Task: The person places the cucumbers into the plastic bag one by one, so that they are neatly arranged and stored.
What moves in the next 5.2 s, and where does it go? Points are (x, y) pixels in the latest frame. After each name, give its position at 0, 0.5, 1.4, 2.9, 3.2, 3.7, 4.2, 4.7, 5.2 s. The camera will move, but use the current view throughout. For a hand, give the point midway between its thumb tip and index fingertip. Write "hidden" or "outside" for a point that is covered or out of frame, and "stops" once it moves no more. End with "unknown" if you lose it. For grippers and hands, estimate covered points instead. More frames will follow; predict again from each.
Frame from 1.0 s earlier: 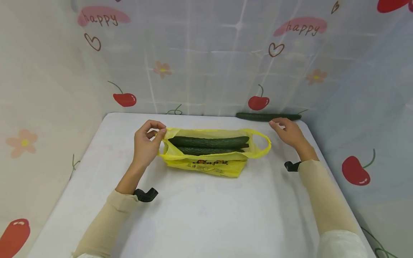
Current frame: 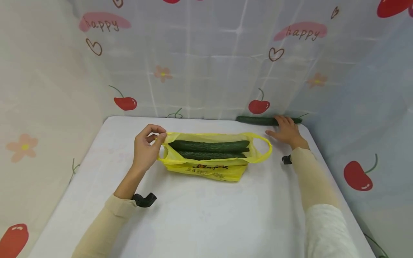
long dark green cucumber: (269, 121) (272, 126) (273, 130) (246, 127) (232, 137) (209, 147) (204, 147) (204, 152) (204, 152)
right hand: (273, 124) (278, 126) (278, 131) (266, 132) (252, 140) (224, 146) (213, 146) (212, 153) (214, 153)

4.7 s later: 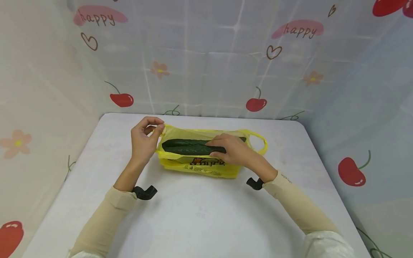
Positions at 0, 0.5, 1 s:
right hand: (210, 150) (211, 150) (230, 144)

